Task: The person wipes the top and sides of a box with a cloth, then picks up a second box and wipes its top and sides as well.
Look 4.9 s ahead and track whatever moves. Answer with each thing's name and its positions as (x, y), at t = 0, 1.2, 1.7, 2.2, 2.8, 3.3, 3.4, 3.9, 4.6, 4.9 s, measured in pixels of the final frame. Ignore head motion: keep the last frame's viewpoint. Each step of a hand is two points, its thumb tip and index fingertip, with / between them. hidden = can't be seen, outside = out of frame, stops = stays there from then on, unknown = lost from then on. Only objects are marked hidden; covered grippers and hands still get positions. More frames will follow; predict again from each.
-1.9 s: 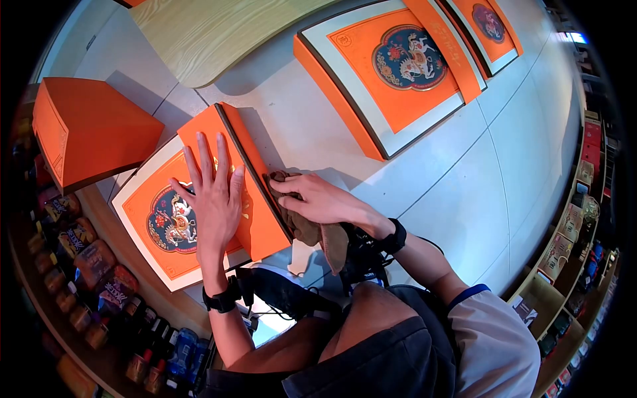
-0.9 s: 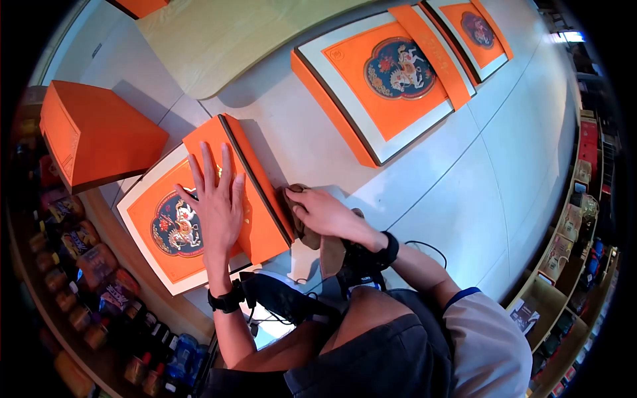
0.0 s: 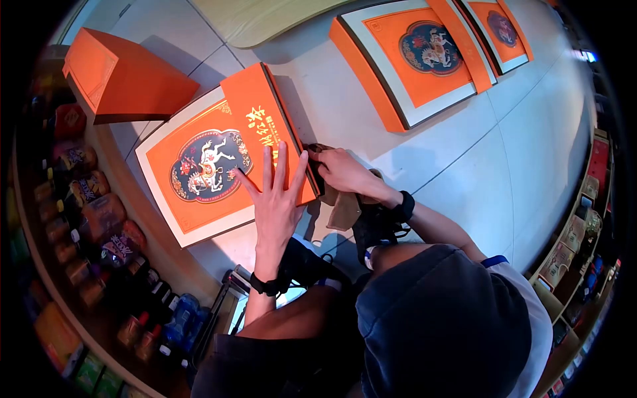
orange gift box with horse design: (225, 157) (225, 157) (225, 157) (225, 157) (225, 157) (224, 158) (224, 158) (218, 154) (219, 140) (221, 143)
brown cloth: (334, 193) (341, 206) (344, 211) (347, 215) (344, 166) (335, 190) (335, 186) (331, 165) (338, 132) (345, 154)
left hand: (292, 197)/(306, 150) (292, 195)/(303, 148) (291, 191)/(302, 148) (289, 194)/(299, 147) (232, 231)/(200, 225) (170, 227)/(171, 224) (169, 226)/(177, 221) (174, 228)/(187, 227) (192, 232)/(186, 230) (233, 190)/(215, 174)
right hand: (319, 163)/(310, 154) (321, 177)/(320, 173) (324, 182)/(320, 175) (329, 188)/(318, 175) (328, 131)/(330, 136) (316, 202)/(291, 129) (316, 205)/(294, 130) (321, 174)/(285, 114) (318, 129)/(307, 89) (332, 127)/(341, 108)

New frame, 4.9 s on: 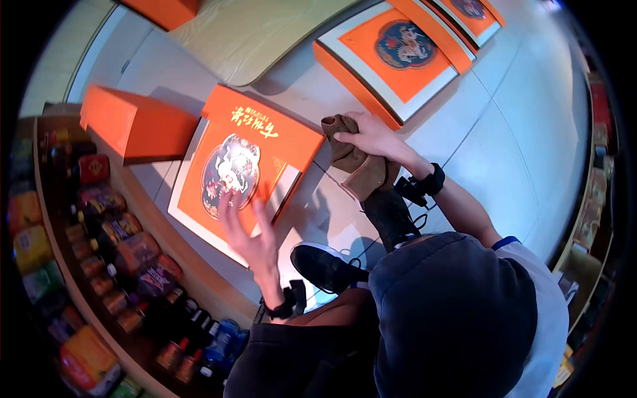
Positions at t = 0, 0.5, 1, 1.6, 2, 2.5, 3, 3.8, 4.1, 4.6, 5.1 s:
brown cloth: (354, 157) (344, 180) (339, 176) (341, 176) (341, 175) (342, 175) (344, 175) (344, 174) (350, 193) (338, 190) (336, 191)
left hand: (256, 202)/(238, 190) (320, 137)/(321, 121) (319, 137)/(320, 128) (317, 136)/(319, 126) (315, 134)/(315, 121) (315, 133)/(315, 123) (313, 134)/(315, 122) (298, 133)/(305, 112) (289, 132)/(297, 113) (294, 138)/(295, 118) (294, 140)/(294, 119)
right hand: (336, 135)/(341, 118) (336, 147)/(337, 146) (329, 144)/(321, 145) (330, 145)/(325, 149) (329, 145)/(328, 151) (328, 144)/(328, 151) (327, 143)/(329, 150) (329, 142)/(328, 146) (329, 164)/(336, 168) (318, 160)/(321, 165) (316, 163)/(318, 166)

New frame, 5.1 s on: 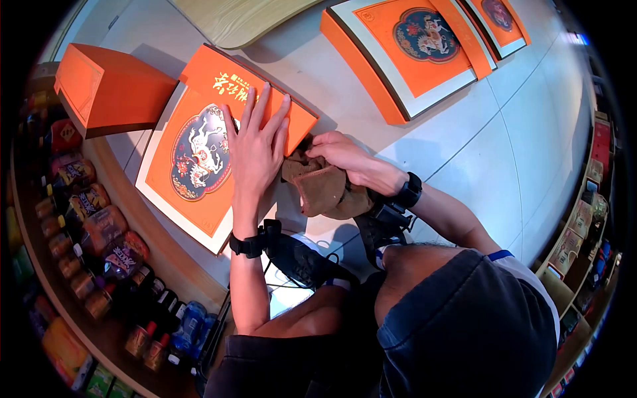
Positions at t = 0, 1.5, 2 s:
brown cloth: (323, 184) (329, 197) (316, 193)
left hand: (284, 120)/(288, 96) (276, 122)/(280, 98) (269, 137)/(261, 110)
right hand: (306, 148)/(307, 153) (315, 172)/(303, 171) (302, 161)/(297, 161)

